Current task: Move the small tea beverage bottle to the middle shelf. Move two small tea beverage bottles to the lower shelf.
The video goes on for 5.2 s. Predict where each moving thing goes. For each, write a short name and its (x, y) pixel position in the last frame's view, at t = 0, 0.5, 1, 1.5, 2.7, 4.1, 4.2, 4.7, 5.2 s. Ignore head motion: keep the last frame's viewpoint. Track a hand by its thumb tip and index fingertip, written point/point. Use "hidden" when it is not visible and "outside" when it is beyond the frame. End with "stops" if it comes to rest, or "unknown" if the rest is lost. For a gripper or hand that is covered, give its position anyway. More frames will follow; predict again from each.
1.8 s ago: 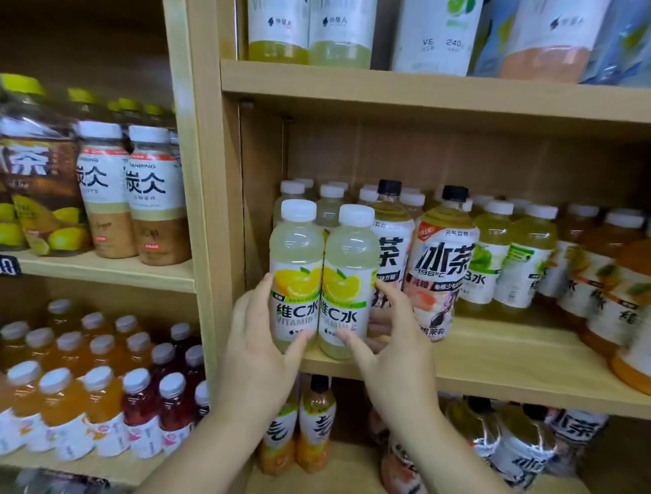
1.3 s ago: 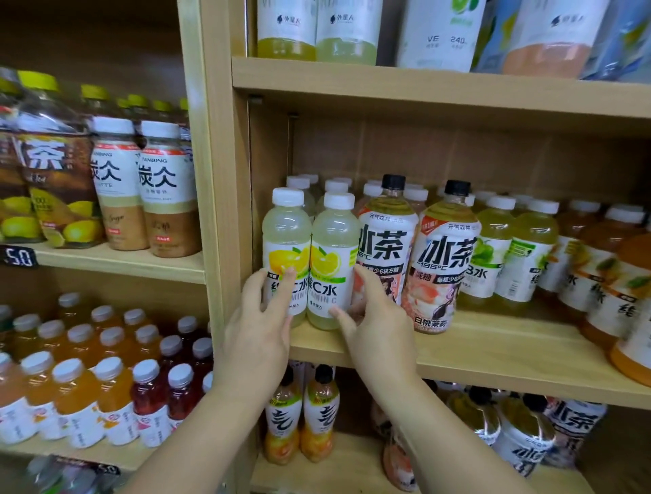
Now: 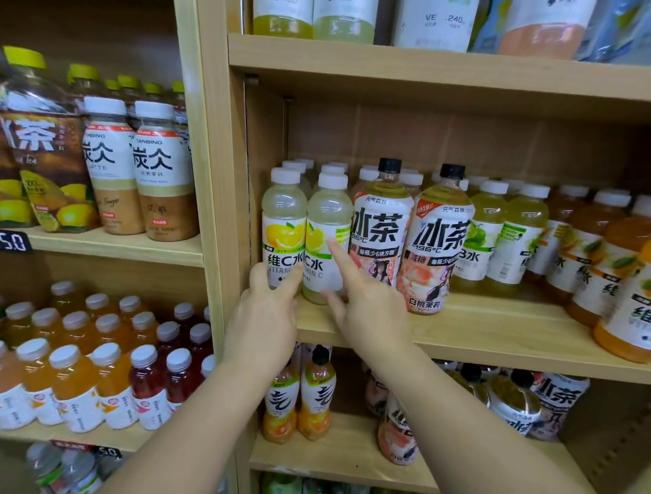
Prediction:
lemon vitamin C water bottle: (328, 238) (327, 239) (327, 239) (327, 239) (325, 237) (314, 235) stops
black-capped peach iced tea bottle: (378, 232) (383, 236) (387, 235) (390, 233) (433, 239) (433, 239) (433, 239) (427, 238) (572, 312)
black-capped peach iced tea bottle: (434, 241) (433, 241) (511, 250) (524, 252) (536, 250) (536, 250) (536, 250) (534, 251) outside
left hand: (290, 303)/(297, 264) (392, 309)/(370, 256) (397, 302)/(359, 254) (397, 281)/(372, 259) (294, 302)/(276, 263) (388, 292)/(362, 252) (424, 286)/(389, 240) (458, 259)/(415, 233) (609, 353)/(561, 296)
right hand: (324, 286)/(335, 231) (405, 289)/(441, 253) (485, 297)/(521, 263) (497, 298)/(534, 265) (309, 281)/(337, 251) (444, 285)/(450, 280) (507, 278)/(526, 268) (512, 268)/(543, 249) outside

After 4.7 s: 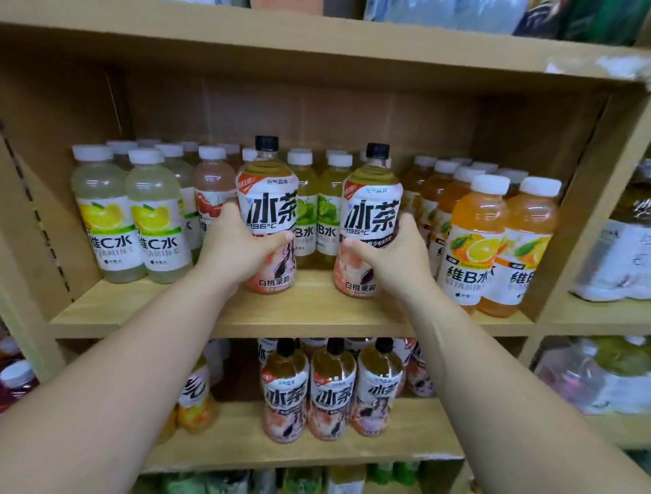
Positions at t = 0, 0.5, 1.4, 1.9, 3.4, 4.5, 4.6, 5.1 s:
black-capped peach iced tea bottle: (267, 216) (344, 277) (380, 431) (376, 437) (451, 406) (416, 403) (414, 397) (412, 391)
black-capped peach iced tea bottle: (368, 221) (474, 293) (448, 389) (448, 389) (452, 378) stops
left hand: (294, 235)/(257, 211) (375, 314)/(337, 262) (394, 472)/(373, 418) (389, 478)/(368, 419) (412, 390)/(388, 361) (391, 393)/(356, 383) (389, 393)/(354, 382) (366, 405)/(349, 363)
right hand: (346, 239)/(379, 219) (452, 336)/(477, 280) (430, 406)/(458, 384) (433, 406)/(459, 417) (427, 446)/(456, 411) (402, 441)/(429, 416) (398, 435)/(426, 412) (406, 420)/(427, 411)

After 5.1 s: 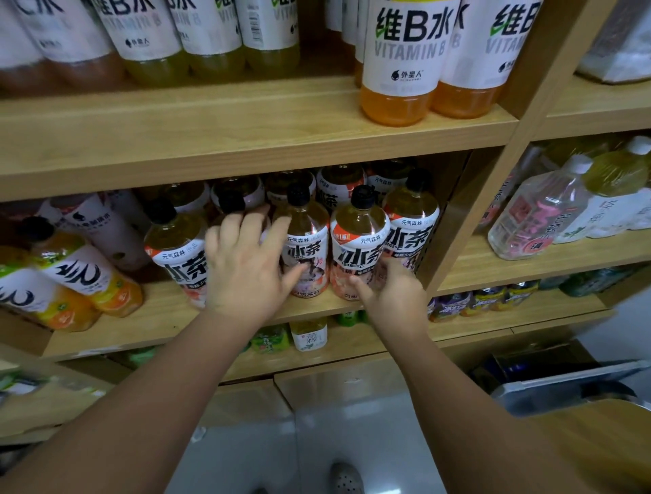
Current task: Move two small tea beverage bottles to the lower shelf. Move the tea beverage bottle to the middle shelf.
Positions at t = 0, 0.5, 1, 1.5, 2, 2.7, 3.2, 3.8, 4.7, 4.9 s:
large white-capped green tea bottle: (309, 334) (309, 334) (309, 334) (309, 334) (309, 334) (311, 341) (325, 416) (525, 450) outside outside
left hand: (298, 266)/(273, 221) (291, 286)/(281, 229) (286, 289)/(283, 231) (268, 337)/(257, 327) (303, 347)/(300, 324) (293, 355)/(299, 325) (315, 450)/(310, 371) (504, 486)/(511, 360) outside outside
right hand: (350, 275)/(377, 263) (350, 271)/(379, 238) (351, 270)/(376, 246) (345, 331)/(354, 325) (324, 336)/(330, 320) (311, 357)/(312, 334) (328, 443)/(330, 371) (537, 478)/(566, 374) outside outside

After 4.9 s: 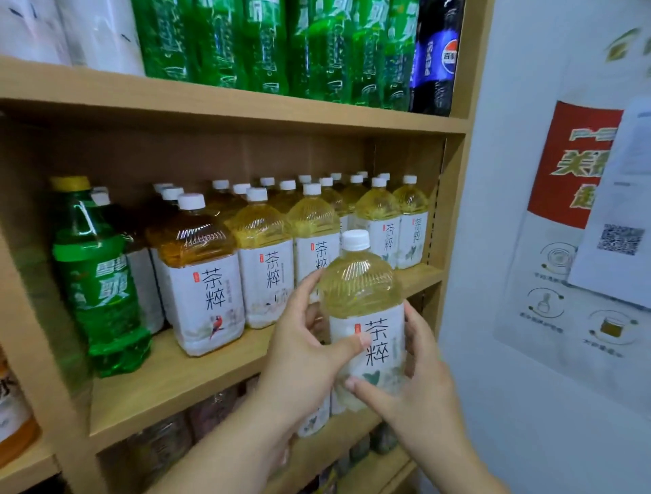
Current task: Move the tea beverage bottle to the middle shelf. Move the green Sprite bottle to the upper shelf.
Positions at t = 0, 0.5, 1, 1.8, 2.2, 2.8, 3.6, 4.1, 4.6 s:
large white-capped green tea bottle: (363, 324) (390, 246) (370, 242) (351, 237) (349, 237) (355, 238) stops
green Sprite bottle with yellow cap: (99, 277) (99, 277) (99, 277) (99, 277) (99, 277) (99, 277) (124, 270) (153, 247) outside
left hand: (365, 344)/(332, 272) (405, 259)/(365, 199) (324, 292)/(313, 262) (314, 299)/(303, 251) (314, 297)/(302, 250) (158, 270)/(80, 224) (142, 278)/(129, 215) (175, 276)/(177, 195) outside
right hand: (340, 393)/(391, 300) (366, 290)/(405, 236) (355, 280)/(392, 224) (353, 275)/(367, 235) (354, 275)/(365, 233) (254, 267)/(250, 216) (202, 261)/(185, 207) (208, 256)/(188, 204) (375, 96)/(370, 85)

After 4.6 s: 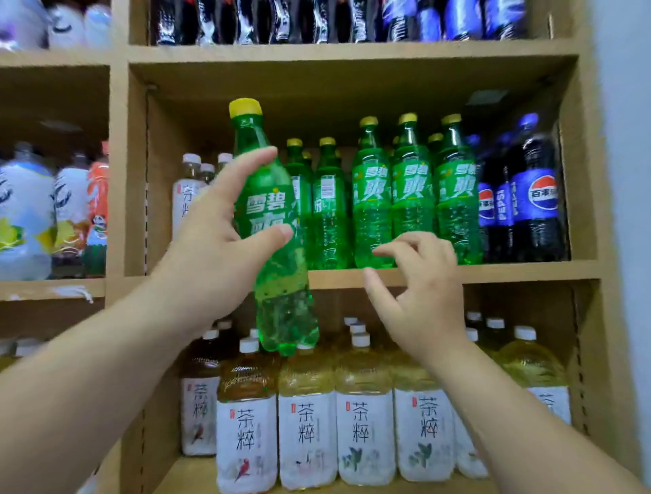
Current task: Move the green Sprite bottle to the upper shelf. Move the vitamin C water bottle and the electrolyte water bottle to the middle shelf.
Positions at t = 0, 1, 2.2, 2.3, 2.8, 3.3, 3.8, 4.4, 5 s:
green Sprite bottle with yellow cap: (271, 226) (334, 195) (320, 196) (320, 196) hidden hidden hidden hidden hidden
left hand: (288, 222)/(281, 142) (347, 218)/(310, 159) (158, 265)/(141, 212) (109, 277)/(95, 224) outside outside outside outside outside
right hand: (372, 267)/(381, 254) (450, 229)/(484, 191) (229, 261)/(241, 233) (185, 269)/(197, 241) outside outside outside outside outside

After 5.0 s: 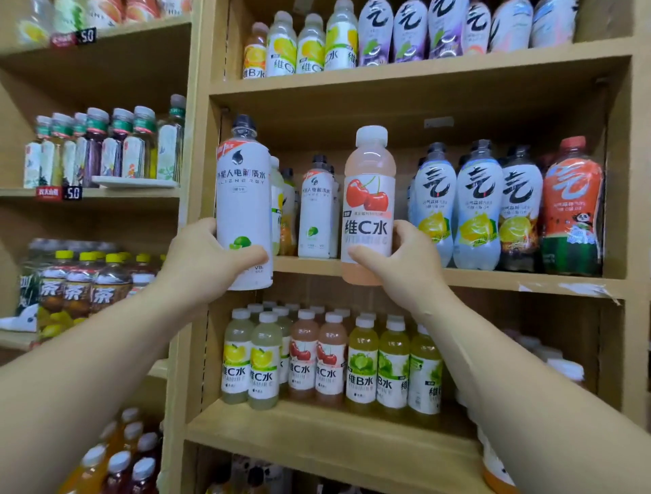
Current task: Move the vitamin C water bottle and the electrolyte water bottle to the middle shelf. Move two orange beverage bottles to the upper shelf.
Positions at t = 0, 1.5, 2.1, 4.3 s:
white electrolyte water bottle: (244, 204) (245, 372) (228, 363) hidden
pink cherry vitamin C water bottle: (368, 206) (323, 370) (306, 340) (306, 340)
left hand: (266, 253)/(247, 234) (260, 419)/(243, 385) (243, 417)/(232, 391) unknown
right hand: (350, 249)/(368, 233) (309, 404)/(328, 389) (290, 440)/(299, 432) unknown

